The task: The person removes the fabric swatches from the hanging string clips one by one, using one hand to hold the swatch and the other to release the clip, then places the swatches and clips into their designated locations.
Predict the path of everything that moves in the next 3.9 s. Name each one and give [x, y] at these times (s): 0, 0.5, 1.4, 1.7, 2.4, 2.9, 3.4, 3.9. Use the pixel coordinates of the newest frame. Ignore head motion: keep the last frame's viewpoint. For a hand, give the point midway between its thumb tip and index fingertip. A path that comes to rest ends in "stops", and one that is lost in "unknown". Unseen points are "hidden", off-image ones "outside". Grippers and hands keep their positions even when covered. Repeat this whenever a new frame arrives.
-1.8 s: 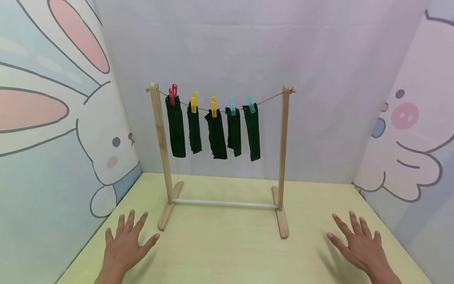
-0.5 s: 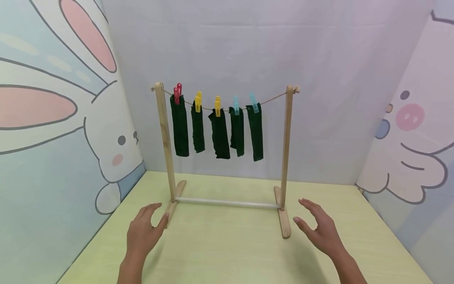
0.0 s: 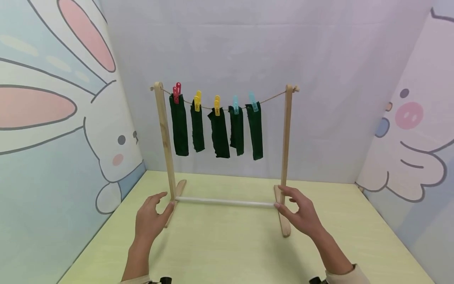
left hand: [167, 201] [174, 187] [175, 158] [176, 153] [173, 151] [179, 154] [178, 157] [175, 158]
right hand: [280, 199] [268, 186] [249, 153] [241, 143] [226, 119] [213, 106] [202, 91] [179, 83]

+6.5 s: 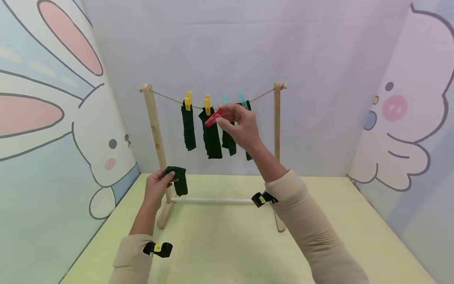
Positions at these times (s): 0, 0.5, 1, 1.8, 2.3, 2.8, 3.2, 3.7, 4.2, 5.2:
red clothespin: [214, 118] [234, 161] [255, 187] [284, 198] [299, 204] [295, 205] stops
long green fabric swatch: [178, 177] [177, 189] [174, 207] [170, 226] stops
left hand: [171, 173] [170, 192] [161, 218] [160, 248] [154, 252] [150, 258] [148, 252] [153, 238] [157, 217] [178, 178]
right hand: [218, 113] [239, 158] [260, 185] [293, 203] [308, 208] [305, 210] [307, 208] [304, 198] [292, 186] [264, 151]

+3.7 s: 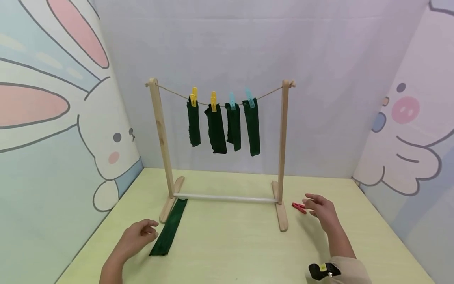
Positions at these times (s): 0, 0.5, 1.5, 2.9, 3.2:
left hand: [155, 234] [160, 213] [182, 174] [191, 139] [193, 143]
right hand: [308, 199] [296, 186] [270, 150] [221, 95] [208, 94]

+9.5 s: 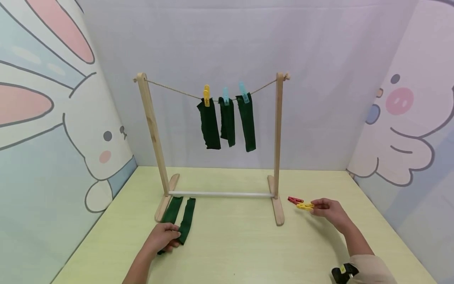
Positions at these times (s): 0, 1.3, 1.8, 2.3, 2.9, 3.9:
left hand: [177, 236] [186, 218] [193, 200] [199, 185] [200, 167] [203, 144]
right hand: [314, 210] [307, 191] [295, 175] [278, 158] [258, 125] [234, 83]

